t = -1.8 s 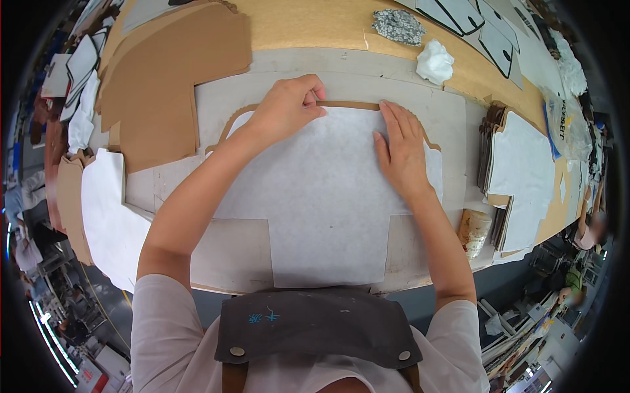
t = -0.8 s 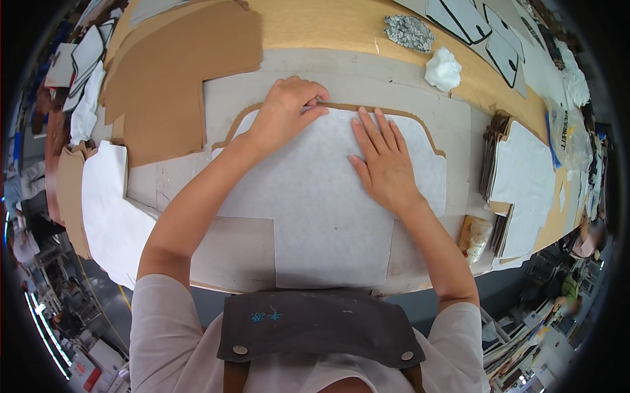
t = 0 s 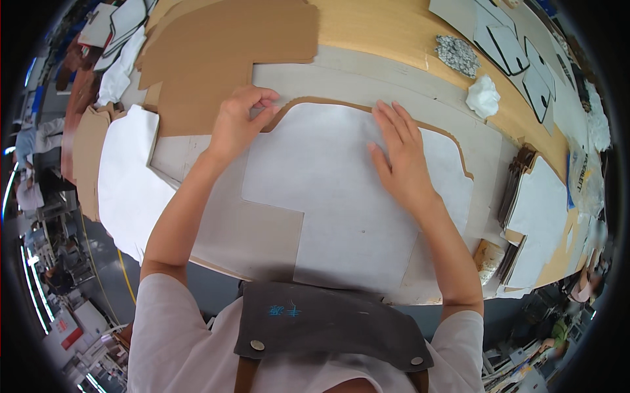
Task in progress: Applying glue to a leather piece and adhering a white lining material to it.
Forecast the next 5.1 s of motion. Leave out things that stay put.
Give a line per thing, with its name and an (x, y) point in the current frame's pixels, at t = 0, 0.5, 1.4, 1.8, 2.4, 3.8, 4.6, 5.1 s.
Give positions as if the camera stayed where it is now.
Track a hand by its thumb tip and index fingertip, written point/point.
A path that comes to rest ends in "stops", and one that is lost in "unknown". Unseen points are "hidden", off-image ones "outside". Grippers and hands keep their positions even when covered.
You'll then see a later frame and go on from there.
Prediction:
left hand: (273, 109)/(272, 100) (259, 153)/(256, 134) (263, 174)/(266, 150) (298, 133)/(299, 105) (284, 131)/(281, 112) (347, 156)/(357, 117) (360, 121)/(362, 119) (357, 117)/(359, 111)
right hand: (371, 145)/(377, 112) (319, 110)/(320, 93) (319, 108)/(312, 94) (317, 108)/(307, 93) (321, 108)/(308, 93) (412, 155)/(419, 125) (391, 133)/(391, 119) (398, 128)/(400, 117)

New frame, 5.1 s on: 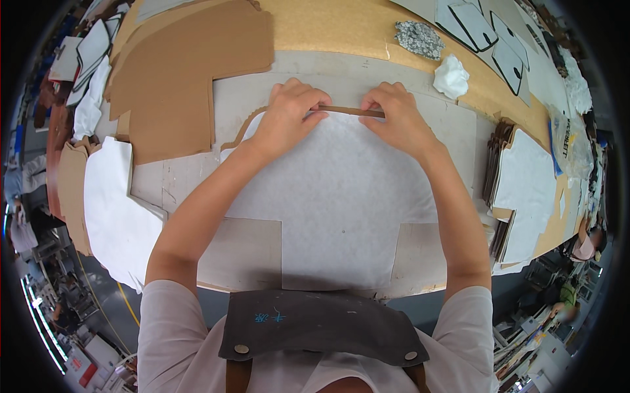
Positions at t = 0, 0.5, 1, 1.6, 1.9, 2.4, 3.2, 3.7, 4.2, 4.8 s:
left hand: (323, 117)/(325, 111) (314, 163)/(316, 117) (330, 155)/(328, 111) unknown
right hand: (366, 121)/(367, 111) (360, 153)/(362, 116) (355, 149)/(357, 113) (414, 157)/(422, 123) (409, 154)/(417, 120) (277, 156)/(264, 126) (285, 153)/(277, 123) (343, 155)/(343, 119) (423, 165)/(436, 136) (428, 189)/(443, 160)

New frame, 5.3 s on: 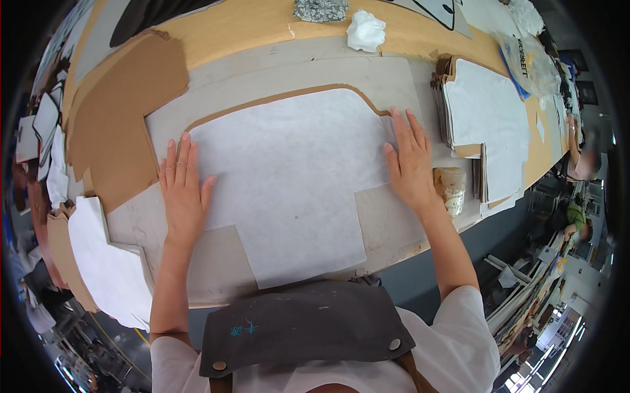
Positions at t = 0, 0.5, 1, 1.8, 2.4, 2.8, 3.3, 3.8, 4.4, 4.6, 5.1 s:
left hand: (205, 175)/(192, 140) (300, 142)/(307, 116) (362, 124)/(370, 109) (367, 125)/(377, 109) (368, 124)/(376, 110) (361, 118)/(372, 103) (347, 126)/(368, 116) (349, 119)/(361, 104) (335, 118)/(345, 100) (342, 117)/(357, 101) (342, 122)/(362, 115)
right hand: (391, 144)/(396, 110) (392, 117)/(392, 114) (387, 119)/(389, 119) (390, 121)/(390, 117) (391, 120)/(389, 117) (381, 118)/(387, 106) (381, 117)/(385, 106) (378, 118)/(385, 103) (365, 135)/(366, 112) (367, 138)/(368, 114) (438, 190)/(468, 164)

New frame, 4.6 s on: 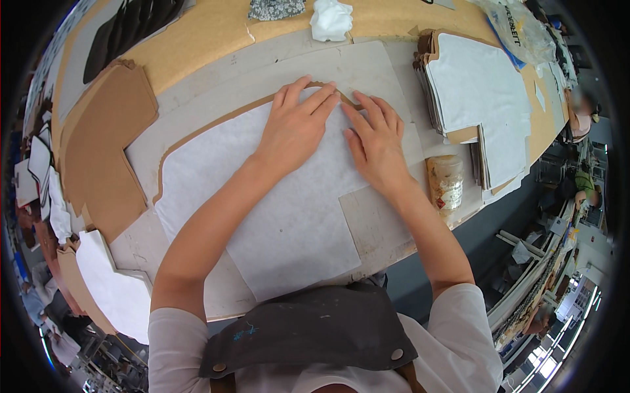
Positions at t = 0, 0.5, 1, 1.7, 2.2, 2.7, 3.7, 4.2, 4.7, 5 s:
plastic glue bottle: (445, 184) (445, 173) (434, 58) (397, 52) (401, 56) (412, 61) (449, 181) stops
left hand: (319, 116)/(333, 95) (321, 120)/(340, 109) (319, 127)/(334, 118) (318, 127)/(333, 118) (323, 128)/(330, 118) (316, 125)/(333, 114) (307, 110)/(306, 83) (282, 124)/(275, 92) (222, 173)/(209, 146) (202, 184)/(188, 159)
right hand: (350, 133)/(347, 107) (434, 180)/(464, 148) (427, 58)/(433, 40) (367, 57)/(401, 42) (377, 58)/(409, 47) (386, 62)/(418, 53) (438, 198)/(457, 158) (397, 163)/(409, 123) (306, 129)/(297, 99) (328, 124)/(319, 93)

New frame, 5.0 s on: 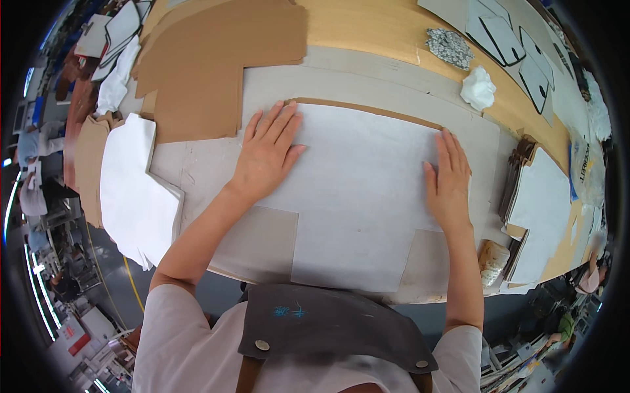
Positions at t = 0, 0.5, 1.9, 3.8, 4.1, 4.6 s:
left hand: (298, 147)/(300, 117) (278, 156)/(278, 126) (269, 138)/(261, 118) (302, 98)/(288, 100) (277, 96)/(260, 117) (255, 154)/(259, 153)
right hand: (431, 165)/(439, 137) (448, 174)/(459, 149) (467, 162)/(471, 141) (457, 142)/(468, 126) (470, 161)/(468, 164) (458, 199)/(456, 205)

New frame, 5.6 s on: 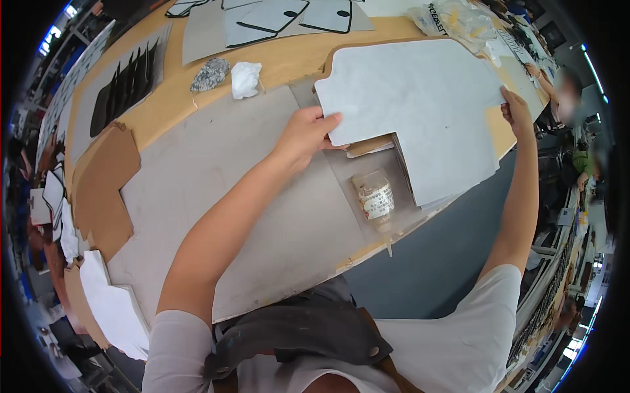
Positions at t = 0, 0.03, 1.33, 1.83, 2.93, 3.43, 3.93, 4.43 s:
brown leather piece with white lining: (425, 103) (421, 103) (396, 102) stops
plastic glue bottle: (375, 197) (375, 197) (371, 194) (353, 184) (291, 188) (287, 190) (318, 189) (246, 207)
brown leather piece: (102, 185) (102, 185) (88, 215) (87, 219) (86, 219) (90, 197) (74, 279) (67, 310)
left hand: (338, 114)/(341, 119) (338, 116)/(340, 121) (139, 221)/(135, 219) (128, 217)/(128, 216) (134, 221)/(131, 224) (87, 201)/(86, 203) (184, 241)/(176, 240) (200, 259)/(188, 262)
right hand: (501, 88)/(499, 95) (492, 89)/(491, 97) (387, 174)/(406, 152) (388, 155)/(393, 142) (346, 155)/(333, 151) (343, 157)/(330, 153) (386, 151)/(358, 140) (309, 160)/(262, 160)

